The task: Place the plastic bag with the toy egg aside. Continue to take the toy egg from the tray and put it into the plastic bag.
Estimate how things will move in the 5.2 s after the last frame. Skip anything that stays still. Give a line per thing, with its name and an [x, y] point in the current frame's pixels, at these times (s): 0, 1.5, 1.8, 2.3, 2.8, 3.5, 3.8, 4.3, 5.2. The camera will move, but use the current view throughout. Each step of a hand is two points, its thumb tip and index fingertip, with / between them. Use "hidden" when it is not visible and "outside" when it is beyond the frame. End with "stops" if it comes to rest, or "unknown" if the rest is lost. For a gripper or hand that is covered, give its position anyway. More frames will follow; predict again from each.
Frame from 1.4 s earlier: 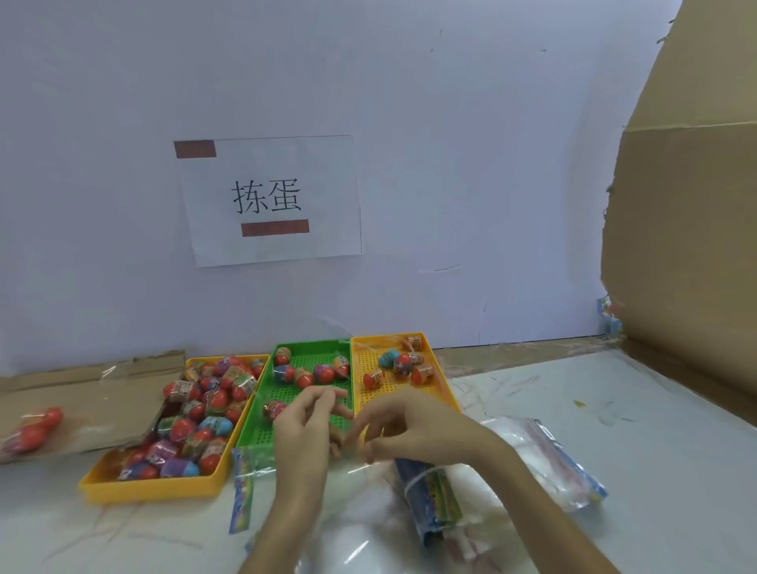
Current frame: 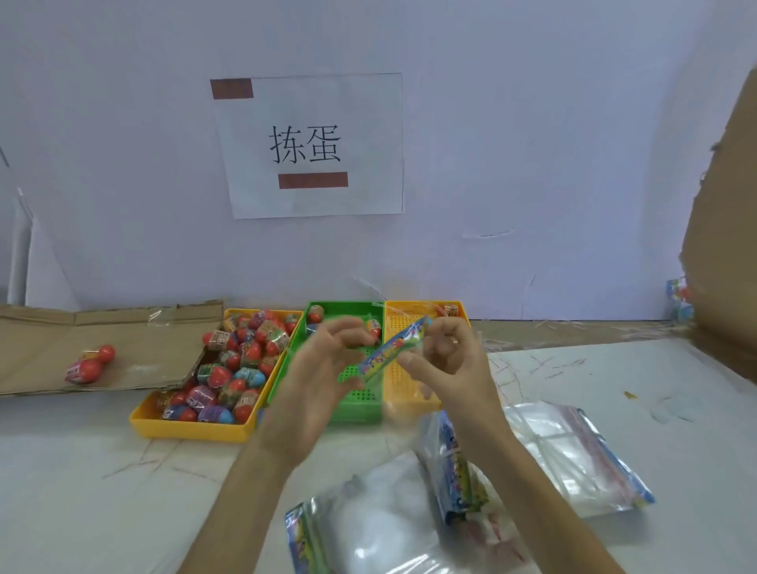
clear plastic bag with colorful header: [390, 369] [367, 349] [356, 364] [325, 359] [310, 358] [309, 360] [328, 362] [336, 359] [336, 358]
red wrapped toy egg: [405, 347] [405, 347] [405, 347] [405, 347] [404, 347] [374, 369] [376, 366] [372, 376] [380, 361]
left hand: [347, 335]/[368, 330] [377, 358]/[387, 371] [368, 352]/[398, 345] [336, 339]/[354, 328] [328, 341]/[346, 334] [322, 340]/[343, 328] [330, 343]/[357, 333] [347, 343]/[387, 342] [341, 343]/[383, 334]
right hand: [400, 359]/[424, 340] [402, 348]/[407, 369] [385, 369]/[394, 386] [458, 340]/[453, 341] [404, 353]/[397, 337] [380, 376]/[378, 362] [380, 373]/[380, 361] [366, 389]/[377, 369] [386, 371]/[387, 355]

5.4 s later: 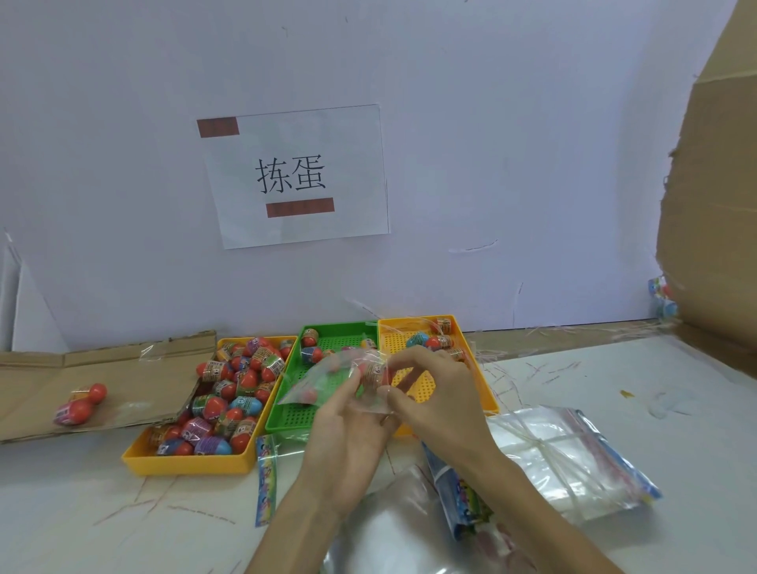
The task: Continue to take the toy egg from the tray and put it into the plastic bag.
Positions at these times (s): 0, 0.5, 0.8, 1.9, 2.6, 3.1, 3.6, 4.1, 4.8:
clear plastic bag with colorful header: [339, 379] [361, 378] [376, 382] [354, 381] [356, 382] [348, 389] [328, 388] [323, 384] [320, 381]
red wrapped toy egg: [374, 372] [397, 362] [398, 365] [383, 371] [376, 374] [360, 377] [332, 366] [323, 357] [308, 359]
red wrapped toy egg: [452, 357] [452, 357] [452, 357] [452, 357] [452, 357] [452, 357] [452, 358] [437, 357] [375, 378]
left hand: [368, 367]/[398, 361] [387, 379]/[405, 357] [400, 394]/[410, 363] [367, 369]/[372, 346] [367, 368]/[381, 358] [348, 371]/[366, 366] [313, 367]/[333, 361] [319, 365]/[329, 352] [304, 362]/[318, 351]
right hand: [381, 388]/[380, 372] [395, 373]/[413, 337] [395, 375]/[396, 349] [380, 381]/[385, 351] [382, 384]/[393, 377] [369, 403]/[376, 378] [444, 368]/[434, 340] [428, 339]/[429, 345] [383, 378]/[377, 369]

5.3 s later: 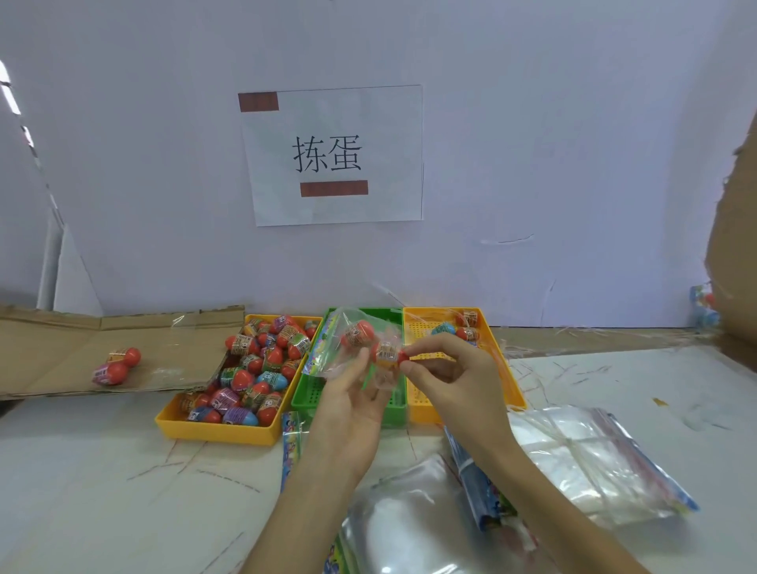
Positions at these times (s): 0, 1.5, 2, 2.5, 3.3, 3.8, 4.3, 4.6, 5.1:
clear plastic bag with colorful header: [355, 352] [423, 378] [457, 407] [398, 366] [412, 380] [449, 391] [392, 361] [385, 358] [409, 366]
red wrapped toy egg: [358, 336] [415, 358] [441, 420] [402, 387] [400, 398] [429, 401] [383, 375] [377, 369] [397, 380]
red wrapped toy egg: [389, 355] [435, 390] [477, 415] [429, 369] [430, 396] [461, 399] [410, 366] [404, 362] [425, 376]
red wrapped toy egg: hidden hidden hidden hidden hidden hidden [468, 333] [455, 346] [458, 339]
left hand: [372, 350]/[379, 335] [426, 387]/[429, 370] [446, 400]/[447, 388] [416, 377]/[416, 361] [396, 363]/[409, 347] [454, 390]/[450, 375] [398, 365]/[402, 358] [395, 358]/[395, 356] [429, 378]/[421, 361]
right hand: [401, 365]/[404, 356] [451, 344]/[440, 352] [467, 366]/[459, 373] [418, 355]/[425, 336] [424, 342]/[428, 329] [457, 327]/[453, 323] [456, 339]/[462, 316] [451, 348]/[452, 340] [452, 336]/[455, 331]

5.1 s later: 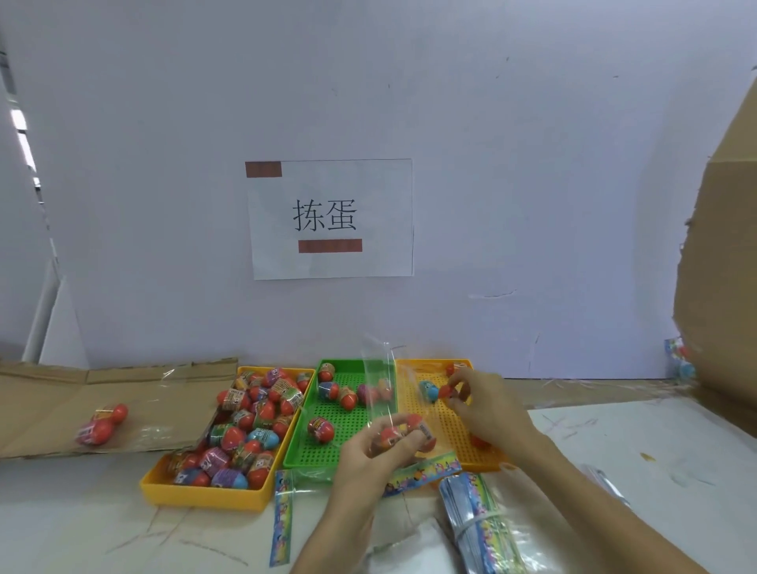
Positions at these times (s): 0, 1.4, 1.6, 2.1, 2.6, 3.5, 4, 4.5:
clear plastic bag with colorful header: [403, 424] [424, 422] [426, 425] [397, 424] [400, 424] [437, 427] [453, 429] [416, 421]
red wrapped toy egg: [392, 438] [410, 449] [406, 453] [383, 441] [387, 443] [415, 456] [424, 465] [394, 449]
red wrapped toy egg: [420, 434] [436, 440] [436, 442] [417, 430] [420, 436] [447, 453] hidden hidden
red wrapped toy egg: [450, 393] [438, 385] [420, 422] [386, 406] [396, 412] [429, 430] [443, 441] [407, 421]
red toy egg with dark blue wrapper: [479, 440] [479, 440] [479, 440] [475, 439] [479, 371] [458, 426] [471, 436] [434, 412]
left hand: [424, 436]/[415, 418] [444, 457]/[432, 418] [443, 454]/[435, 419] [422, 433]/[406, 409] [424, 436]/[412, 409] [462, 457]/[450, 422] [473, 465]/[461, 429] [437, 449]/[427, 418]
right hand: [444, 390]/[447, 385] [447, 392]/[446, 376] [446, 399]/[428, 395] [469, 438]/[455, 423] [495, 362]/[481, 354] [469, 370]/[484, 339] [492, 366]/[496, 367] [555, 429]/[566, 393]

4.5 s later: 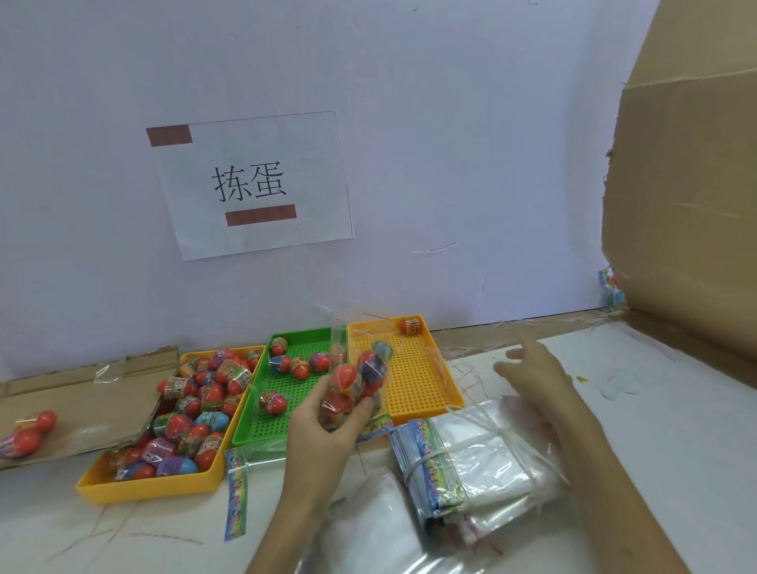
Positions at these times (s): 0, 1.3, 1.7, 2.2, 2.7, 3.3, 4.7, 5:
clear plastic bag with colorful header: [355, 379] [324, 386] [311, 389] [326, 389] [348, 395] [356, 394] [361, 417] [355, 422]
red wrapped toy egg: [335, 409] [328, 412] [313, 407] [322, 411] [339, 422] [347, 424] [353, 448] [347, 455]
red wrapped toy egg: hidden [350, 389] [333, 384] [345, 392] [366, 409] [374, 410] [380, 437] [378, 445]
red wrapped toy egg: [345, 380] [306, 381] [290, 386] [305, 384] [327, 387] [339, 399] [342, 417] [339, 417]
red toy egg with dark blue wrapper: [371, 368] [329, 363] [307, 362] [324, 364] [358, 373] [355, 378] [375, 401] [374, 406]
left hand: [376, 402]/[367, 375] [332, 383]/[333, 360] [302, 378]/[308, 365] [321, 379]/[328, 361] [354, 384]/[353, 363] [323, 374]/[340, 367] [328, 380]/[342, 376] [307, 367]/[327, 361]
right hand: [498, 367]/[508, 332] [356, 374]/[360, 375] [356, 395]/[353, 411] [359, 374]/[364, 384] [372, 354]/[375, 343] [372, 362]/[376, 365] [369, 362]/[371, 379] [374, 363]/[373, 384]

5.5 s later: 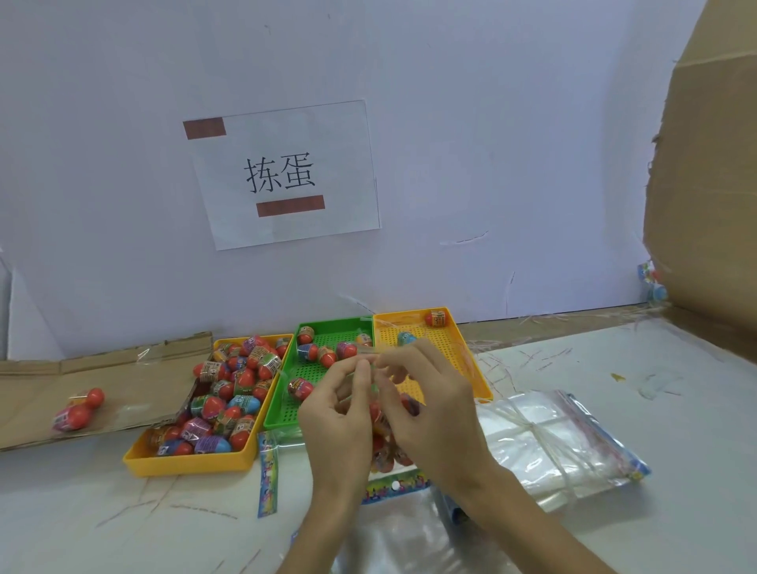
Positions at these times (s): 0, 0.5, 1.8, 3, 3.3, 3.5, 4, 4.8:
clear plastic bag with colorful header: [386, 432] [390, 430] [390, 435] [393, 440] [393, 440] [395, 441] [351, 422] [360, 425]
red wrapped toy egg: [381, 454] [392, 444] [388, 451] [391, 456] [392, 457] [394, 458] [342, 447] [351, 451]
red toy egg with dark blue wrapper: [406, 407] hidden [393, 418] [397, 424] [398, 422] [400, 424] [364, 405] [374, 409]
left hand: [361, 360]/[379, 355] [368, 378]/[381, 353] [374, 383]/[391, 374] [374, 387]/[393, 375] [370, 389]/[390, 372] [371, 392]/[392, 373] [307, 366]/[324, 361] [320, 365]/[335, 360]
right hand: [383, 368]/[378, 357] [381, 369]/[378, 359] [383, 370]/[382, 373] [379, 374]/[382, 379] [383, 372]/[381, 371] [385, 376]/[385, 375] [497, 324]/[494, 326] [534, 336]/[536, 356]

